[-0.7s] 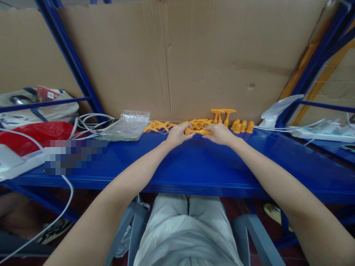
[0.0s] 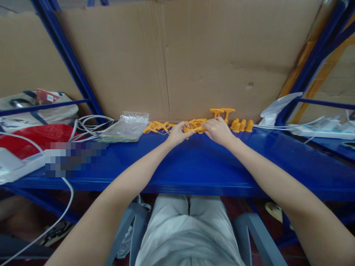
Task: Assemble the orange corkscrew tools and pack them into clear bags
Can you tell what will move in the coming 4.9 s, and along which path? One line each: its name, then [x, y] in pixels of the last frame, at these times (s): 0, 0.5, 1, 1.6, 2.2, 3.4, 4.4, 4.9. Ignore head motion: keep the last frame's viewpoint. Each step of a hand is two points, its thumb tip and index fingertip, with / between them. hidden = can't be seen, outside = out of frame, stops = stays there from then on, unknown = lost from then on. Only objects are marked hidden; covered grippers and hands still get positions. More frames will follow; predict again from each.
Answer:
orange T-handle corkscrew: [188, 130] [189, 131] [189, 131] [189, 132] [186, 123] [189, 121] hidden hidden
orange corkscrew sleeve: [203, 129] [204, 131] [206, 132] [206, 134] [197, 131] [194, 122] hidden hidden
left hand: [195, 132]/[189, 129] [194, 133]/[190, 129] [193, 133]/[190, 128] [193, 134]/[191, 129] [183, 128]/[185, 117] [179, 137]/[178, 136] [176, 135]/[175, 134] [175, 133]/[179, 133]
right hand: [204, 130]/[202, 127] [204, 133]/[204, 134] [202, 136]/[204, 136] [201, 138]/[203, 138] [199, 136]/[195, 127] [191, 123]/[192, 118] [200, 130]/[198, 120] [230, 123]/[231, 114]

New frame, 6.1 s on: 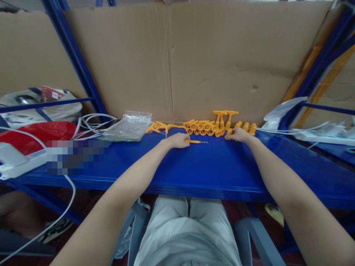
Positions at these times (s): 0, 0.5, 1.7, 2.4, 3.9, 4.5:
orange T-handle corkscrew: [191, 141] [190, 140] [188, 138] [187, 134] stops
orange corkscrew sleeve: [230, 133] [216, 136] [204, 139] [203, 134] stops
left hand: [187, 143]/[189, 142] [185, 143]/[187, 141] [186, 141]/[189, 136] [186, 138]/[187, 133] [192, 135]/[187, 132] [192, 135]/[187, 131]
right hand: [226, 137]/[229, 136] [218, 140]/[214, 136] [205, 141]/[198, 138] [205, 137]/[202, 132] [203, 134]/[205, 131] [202, 128]/[208, 136]

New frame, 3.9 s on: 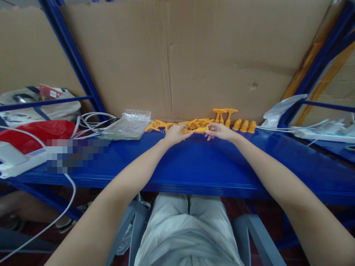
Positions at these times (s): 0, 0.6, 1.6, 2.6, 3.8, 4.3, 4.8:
orange T-handle corkscrew: [186, 131] [187, 131] [195, 112] [192, 121] hidden hidden hidden
orange corkscrew sleeve: [202, 130] [202, 130] [203, 112] [196, 123] hidden hidden hidden
orange T-handle corkscrew: hidden hidden [162, 129] [175, 136] [177, 139] stops
left hand: [191, 133]/[186, 130] [191, 133]/[186, 129] [168, 135]/[170, 132] [179, 136]/[179, 138] [184, 138]/[179, 143] stops
right hand: [202, 132]/[204, 129] [201, 126]/[207, 134] [199, 115]/[202, 111] [193, 127]/[193, 123] [247, 129]/[247, 123] [247, 132]/[247, 131] unknown

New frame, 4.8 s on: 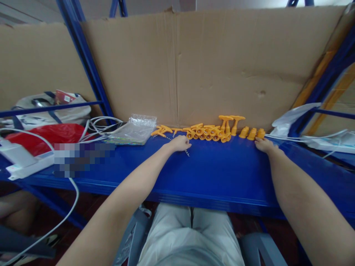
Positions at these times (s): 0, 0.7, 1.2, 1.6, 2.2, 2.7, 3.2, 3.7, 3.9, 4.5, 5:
orange T-handle corkscrew: [184, 146] [184, 146] [182, 144] [185, 145] [189, 140] [191, 140] [189, 139] [189, 139] [189, 139] [189, 137] [188, 136]
orange corkscrew sleeve: hidden hidden [266, 133] [255, 120] [215, 143] [209, 142] [206, 140] stops
left hand: [189, 145]/[185, 149] [190, 145]/[185, 149] [184, 140]/[185, 138] [179, 145]/[185, 146] [184, 142]/[188, 138] [189, 142]/[190, 138] [190, 142]/[191, 138] [191, 141]/[191, 138] [191, 141]/[191, 139] [193, 139]/[190, 137] [193, 139]/[190, 136]

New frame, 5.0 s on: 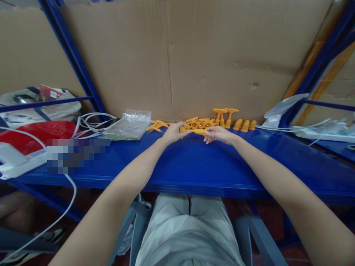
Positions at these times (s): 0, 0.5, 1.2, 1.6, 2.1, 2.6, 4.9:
orange T-handle corkscrew: [184, 130] [185, 130] [193, 115] [191, 115] [189, 120] [189, 119] hidden
orange corkscrew sleeve: [201, 132] [201, 131] [208, 117] [200, 116] [191, 124] [188, 125] hidden
orange T-handle corkscrew: hidden hidden hidden [158, 129] [155, 137] [173, 139] [184, 143]
orange corkscrew sleeve: hidden hidden [237, 125] [237, 125] [237, 125] [237, 125] [232, 131]
left hand: [189, 132]/[185, 129] [190, 132]/[186, 129] [173, 127]/[175, 124] [168, 135]/[169, 133] [174, 137]/[174, 137] [192, 144]/[193, 145] [186, 139]/[182, 137]
right hand: [201, 132]/[204, 134] [204, 125]/[202, 133] [208, 120]/[209, 114] [198, 117]/[194, 113] [189, 124]/[184, 121] [201, 118]/[199, 110] [229, 135]/[231, 133]

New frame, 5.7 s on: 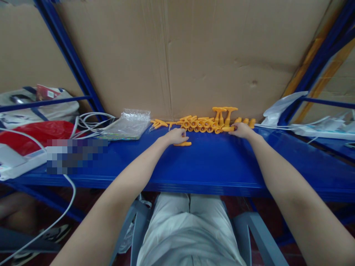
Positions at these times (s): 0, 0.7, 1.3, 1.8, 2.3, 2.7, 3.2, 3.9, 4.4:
orange T-handle corkscrew: [183, 143] [182, 138] [184, 138] [184, 138] [184, 137] [184, 133] [185, 132] stops
orange corkscrew sleeve: [229, 129] [221, 132] [203, 136] [206, 136] [208, 136] [206, 132] [202, 131] stops
left hand: [185, 139]/[184, 138] [178, 140]/[181, 138] [181, 139]/[183, 138] [181, 140]/[183, 139] [182, 139]/[183, 139] [183, 138]/[184, 133] [186, 137]/[185, 130] [186, 134]/[186, 127] [185, 133]/[185, 127]
right hand: [229, 132]/[228, 127] [222, 137]/[224, 136] [205, 139]/[203, 135] [209, 139]/[205, 134] [211, 139]/[206, 134] [206, 137]/[204, 130] [205, 135]/[202, 127] [206, 123]/[208, 135] [204, 131]/[203, 127]

